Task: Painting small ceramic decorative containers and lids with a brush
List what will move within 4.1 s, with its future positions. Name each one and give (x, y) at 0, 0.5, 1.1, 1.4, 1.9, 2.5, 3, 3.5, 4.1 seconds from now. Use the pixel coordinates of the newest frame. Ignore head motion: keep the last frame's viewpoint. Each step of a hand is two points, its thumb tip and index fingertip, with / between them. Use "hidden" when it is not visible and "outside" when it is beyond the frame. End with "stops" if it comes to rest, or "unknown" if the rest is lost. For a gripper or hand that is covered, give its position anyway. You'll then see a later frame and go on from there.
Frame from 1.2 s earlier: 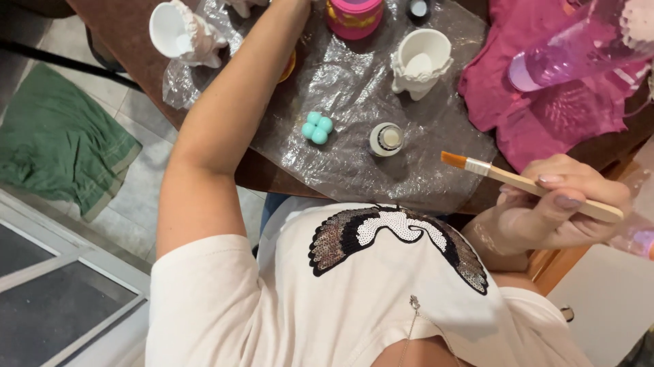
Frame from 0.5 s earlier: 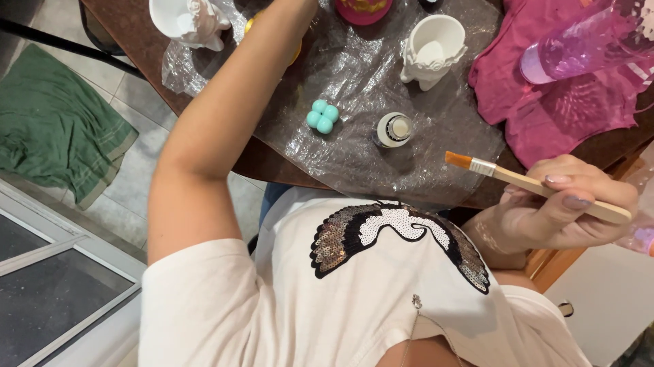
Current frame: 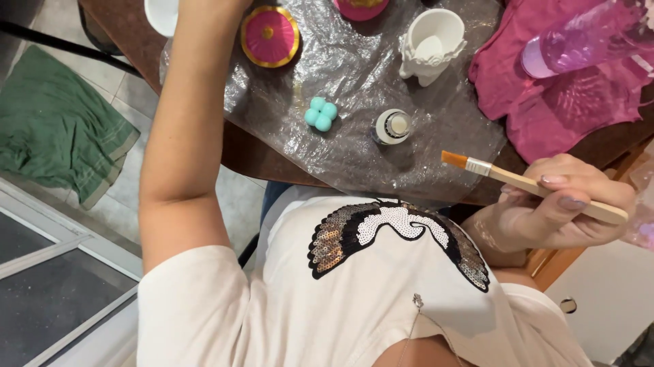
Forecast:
wooden-handled flat paintbrush: (531, 187) (531, 189) (536, 179) (543, 150) (535, 155) (464, 131) (495, 123) (484, 108) (409, 212)
white sculpted ceramic pot: hidden (290, 31) (348, 85) (357, 156) (380, 174) (338, 170) (337, 144) (348, 170) (372, 174)
right hand: (580, 193)/(567, 188) (577, 195)/(563, 185) (579, 186)/(568, 170) (579, 159)/(563, 140) (569, 162)/(551, 148) (461, 129)/(458, 125) (508, 108)/(496, 113) (511, 86)/(499, 92) (413, 237)/(406, 229)

